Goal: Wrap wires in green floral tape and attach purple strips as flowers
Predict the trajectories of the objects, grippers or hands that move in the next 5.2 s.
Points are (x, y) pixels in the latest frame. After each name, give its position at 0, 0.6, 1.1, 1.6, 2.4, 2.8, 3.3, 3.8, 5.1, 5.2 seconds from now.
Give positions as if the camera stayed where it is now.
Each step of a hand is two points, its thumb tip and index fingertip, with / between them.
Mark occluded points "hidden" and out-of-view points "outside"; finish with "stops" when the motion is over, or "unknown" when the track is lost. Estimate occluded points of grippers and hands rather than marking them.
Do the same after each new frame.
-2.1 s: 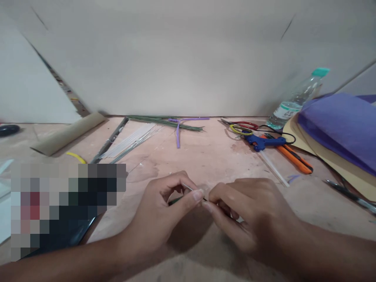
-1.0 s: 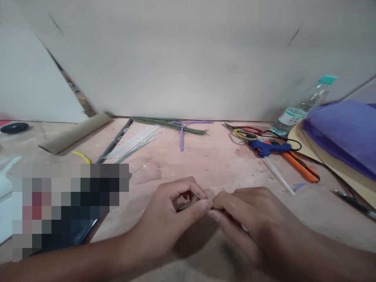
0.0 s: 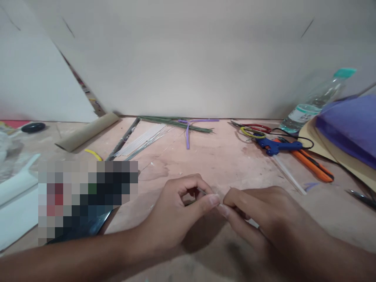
green floral tape roll: (190, 203) (189, 202) (190, 203) (188, 202) (190, 204) (207, 208) (199, 210) (190, 212) (188, 207) (190, 208)
green tape-wrapped wire: (223, 204) (225, 208) (225, 207) (224, 207) (221, 204) (219, 201) (220, 208) (221, 211) (220, 208) (216, 208)
left hand: (223, 197)/(216, 208) (220, 194)/(214, 207) (221, 194)/(213, 209) (221, 195)/(212, 210) (220, 197)/(216, 214) (216, 193)/(209, 217) (216, 197)/(216, 218) (218, 202)/(217, 220) (214, 195)/(211, 214) (215, 196)/(211, 215)
right hand: (225, 205)/(231, 225) (223, 211)/(224, 222) (227, 208)/(242, 236) (229, 210)/(231, 224) (230, 208)/(234, 226) (229, 205)/(223, 214) (225, 214)/(228, 224) (228, 219)/(240, 240) (224, 203)/(228, 224) (222, 209)/(223, 221)

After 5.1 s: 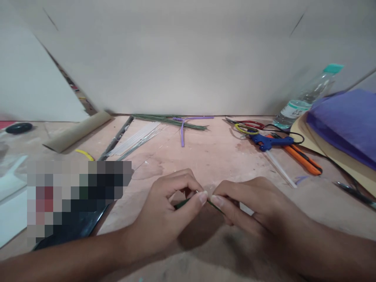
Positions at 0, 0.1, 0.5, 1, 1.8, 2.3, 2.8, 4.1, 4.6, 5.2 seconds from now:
green floral tape roll: (181, 204) (183, 206) (183, 208) (182, 205) (182, 206) (186, 208) (186, 204) (184, 202) (185, 195) (202, 187)
green tape-wrapped wire: (213, 204) (209, 204) (214, 205) (211, 202) (212, 202) (216, 206) (215, 206) (214, 203) (239, 217) (217, 187)
left hand: (207, 192)/(204, 211) (207, 193)/(204, 212) (213, 198)/(211, 213) (206, 190)/(205, 210) (207, 193)/(202, 215) (209, 201)/(211, 214) (211, 199)/(208, 217) (212, 196)/(210, 218) (209, 190)/(215, 208) (208, 188)/(212, 193)
right hand: (217, 200)/(220, 220) (214, 205)/(216, 217) (219, 206)/(220, 228) (216, 203)/(218, 213) (220, 205)/(219, 221) (222, 207)/(225, 222) (224, 209)/(227, 227) (223, 208)/(223, 222) (220, 206)/(219, 209) (224, 184)/(224, 192)

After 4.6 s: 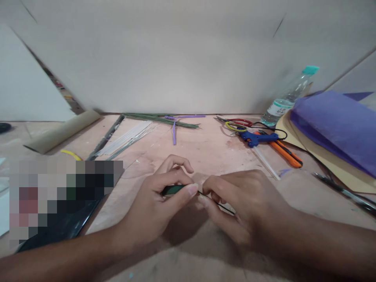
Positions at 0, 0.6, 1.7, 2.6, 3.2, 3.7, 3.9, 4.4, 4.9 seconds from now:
green floral tape roll: (173, 190) (190, 180) (159, 185) (163, 179) (162, 180) (163, 185) (162, 184) (158, 184) (157, 183)
green tape-wrapped wire: (223, 208) (204, 182) (197, 141) (196, 143) (204, 145) (207, 141) (208, 141) (216, 131) (219, 135)
red and yellow scissors: (235, 125) (235, 125) (232, 126) (301, 134) (199, 185) (193, 179) (190, 179) (188, 177) (186, 180)
left hand: (196, 185)/(201, 201) (195, 182)/(199, 187) (167, 165)/(161, 173) (172, 164)/(165, 172) (172, 165)/(165, 172) (171, 168)/(167, 175) (169, 167)/(163, 175) (167, 168)/(162, 176) (168, 168)/(164, 173)
right hand: (207, 199)/(206, 202) (211, 179)/(211, 186) (229, 126)/(229, 122) (284, 143)/(283, 135) (198, 185)/(204, 183) (197, 180)/(201, 175) (195, 181)/(199, 176) (194, 182)/(200, 179) (194, 179)/(205, 177)

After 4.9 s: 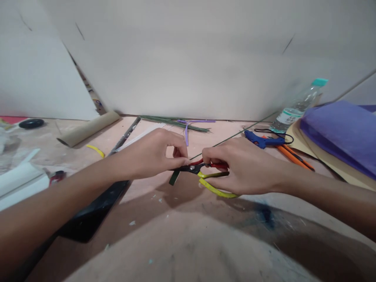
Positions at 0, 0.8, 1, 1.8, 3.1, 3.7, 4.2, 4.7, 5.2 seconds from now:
green floral tape roll: (175, 176) (180, 169) (194, 165) stops
green tape-wrapped wire: (236, 134) (237, 124) (236, 118) (221, 186) (279, 208) (293, 208) (225, 207) (299, 199) (303, 202)
red and yellow scissors: (206, 172) (208, 170) (208, 167) (232, 154) stops
left hand: (188, 162)/(184, 167) (191, 156)/(187, 161) (192, 151)/(187, 157) (215, 199)/(212, 201) (226, 208)/(209, 219) (223, 210)/(220, 219) (216, 203)/(209, 212) (215, 191)/(210, 205) (205, 196)/(208, 207)
right hand: (211, 173)/(222, 171) (209, 170)/(225, 171) (209, 169)/(223, 171) (219, 192)/(218, 187) (241, 214)/(261, 241) (245, 214)/(255, 231) (233, 208)/(241, 219) (236, 199)/(241, 217) (238, 199)/(241, 216)

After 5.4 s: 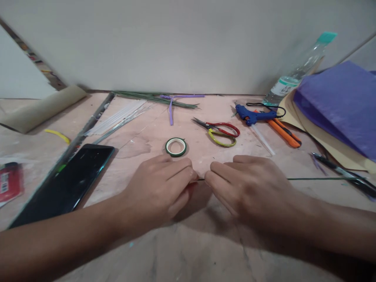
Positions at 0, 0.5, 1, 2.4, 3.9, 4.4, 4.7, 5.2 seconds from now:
green tape-wrapped wire: (288, 179) (282, 178) (273, 172) (213, 163) (198, 166) (194, 162) (193, 165) (188, 175)
left hand: (187, 177)/(191, 188) (190, 178)/(188, 189) (191, 178)/(185, 186) (176, 167)/(166, 174) (173, 167)/(167, 173) (172, 163)/(168, 173) (173, 168)/(175, 171) (182, 159)/(183, 157)
right hand: (221, 181)/(220, 194) (222, 184)/(217, 195) (215, 181)/(214, 191) (200, 165)/(201, 168) (202, 165)/(207, 170) (198, 165)/(201, 164) (201, 164)/(203, 171) (197, 171)/(201, 176)

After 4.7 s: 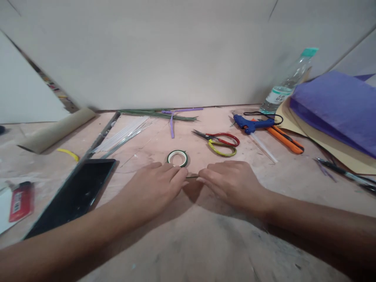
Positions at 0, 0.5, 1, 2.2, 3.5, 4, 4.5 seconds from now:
green floral tape roll: (177, 159) (177, 159) (172, 170) (186, 184) (188, 189) (189, 188) (188, 195)
green tape-wrapped wire: (195, 177) (191, 188) (192, 201) (192, 201) (192, 201) (192, 201) hidden
left hand: (176, 181)/(178, 184) (184, 172)/(184, 169) (173, 159)/(172, 161) (180, 170)/(179, 174) (181, 178)/(189, 178) (184, 194)/(178, 194) (195, 215)/(178, 205)
right hand: (203, 176)/(206, 183) (200, 183)/(204, 188) (196, 188)/(196, 181) (194, 196)/(194, 174) (211, 207)/(197, 205) (215, 198)/(205, 200) (217, 203)/(196, 194)

